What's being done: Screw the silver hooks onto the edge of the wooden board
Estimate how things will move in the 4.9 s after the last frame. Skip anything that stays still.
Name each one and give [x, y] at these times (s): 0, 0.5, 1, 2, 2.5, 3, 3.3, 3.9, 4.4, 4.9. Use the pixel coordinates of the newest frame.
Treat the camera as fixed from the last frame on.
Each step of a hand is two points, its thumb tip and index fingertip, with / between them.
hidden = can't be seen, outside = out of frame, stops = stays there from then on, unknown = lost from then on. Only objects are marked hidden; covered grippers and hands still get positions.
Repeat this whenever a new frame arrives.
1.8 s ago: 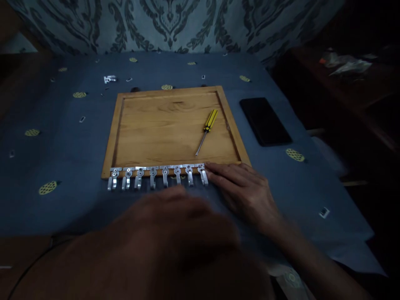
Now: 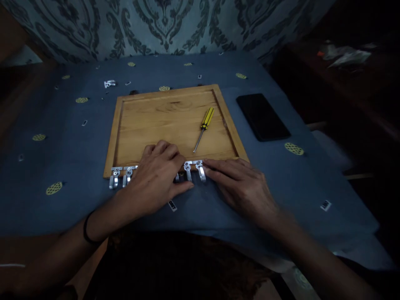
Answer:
small screw: [102, 98] hidden hidden hidden hidden hidden hidden hidden hidden [203, 156]
left hand: [191, 183]/[182, 169] [172, 262]/[175, 237] [137, 223]/[151, 227] [104, 105]/[101, 99] [113, 115]/[111, 109] [113, 116]/[112, 110] [109, 116]/[108, 114] [101, 111]/[103, 113] [168, 142]/[169, 143] [202, 160]/[205, 159]

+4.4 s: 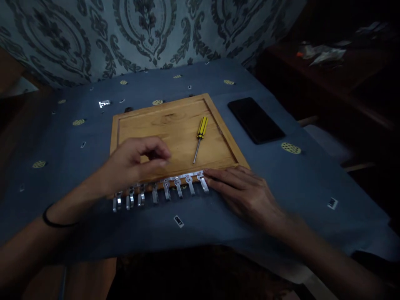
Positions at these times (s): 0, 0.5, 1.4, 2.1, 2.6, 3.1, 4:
left hand: [166, 160]/[167, 160] [202, 173]/[205, 171] [207, 174]/[206, 169] [208, 175]/[204, 168] [208, 171]/[200, 165] [206, 199]/[197, 173] [207, 191]/[195, 177]
right hand: [217, 184]/[202, 181] [221, 184]/[205, 181] [226, 183]/[205, 181] [223, 181]/[208, 182] [226, 181]/[207, 182] [226, 182]/[205, 180] [219, 186]/[205, 183]

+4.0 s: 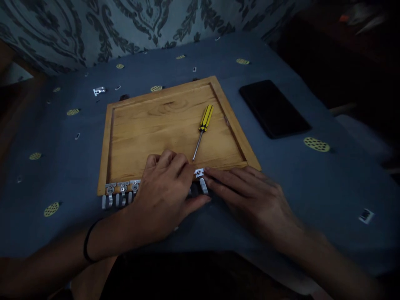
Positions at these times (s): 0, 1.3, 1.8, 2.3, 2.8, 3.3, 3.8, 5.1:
yellow and black screwdriver: [203, 130] [203, 130] [203, 130] [203, 130] [203, 130] [203, 128] [241, 115] [228, 133]
right hand: [219, 188]/[203, 183] [204, 177]/[195, 177] [217, 171]/[195, 179] [210, 180]/[202, 179] [210, 172]/[208, 174] [195, 120]/[206, 99] [234, 95]/[238, 102] [216, 124]/[232, 127]

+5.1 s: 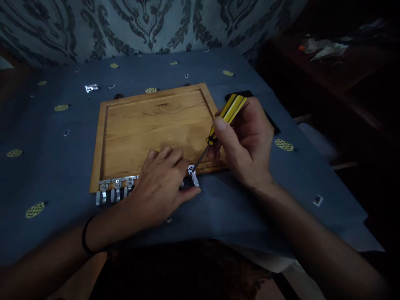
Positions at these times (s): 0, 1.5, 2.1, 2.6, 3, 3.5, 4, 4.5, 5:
yellow and black screwdriver: [218, 130] [218, 138] [219, 139] [224, 141] [225, 143] [229, 136] [225, 139] [222, 142] [220, 140]
right hand: [209, 122]/[221, 126] [214, 136]/[206, 128] [219, 132]/[209, 127] [213, 144]/[215, 137] [218, 143]/[217, 143] [224, 126]/[222, 133] [214, 135]/[215, 135] [213, 142]/[213, 138] [213, 138]/[208, 130]

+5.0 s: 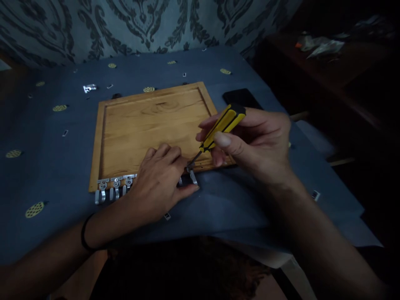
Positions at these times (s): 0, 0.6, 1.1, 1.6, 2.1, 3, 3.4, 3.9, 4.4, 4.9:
yellow and black screwdriver: [215, 136] [224, 131] [217, 135] [218, 137] [217, 137] [217, 134] [215, 136] [232, 129] [222, 134] [215, 138]
right hand: [208, 134]/[204, 126] [214, 127]/[220, 129] [202, 139]/[212, 135] [202, 143]/[212, 136] [201, 145]/[214, 136] [203, 137]/[216, 133] [207, 135]/[206, 125] [222, 119]/[230, 127] [211, 128]/[229, 136] [213, 137]/[204, 124]

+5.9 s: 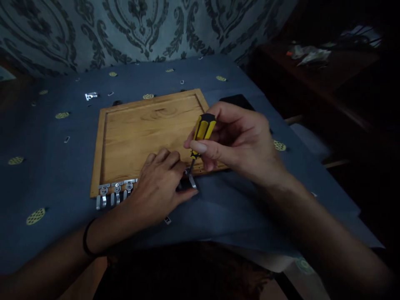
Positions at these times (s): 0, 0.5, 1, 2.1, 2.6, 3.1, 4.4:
yellow and black screwdriver: [200, 142] [225, 137] [217, 143] [197, 141] [222, 136] [216, 140] [218, 139]
right hand: [185, 150]/[198, 140] [222, 127]/[215, 125] [212, 137]/[208, 136] [180, 154]/[194, 144] [209, 131]/[221, 137] [198, 143]/[212, 142] [198, 144]/[214, 139]

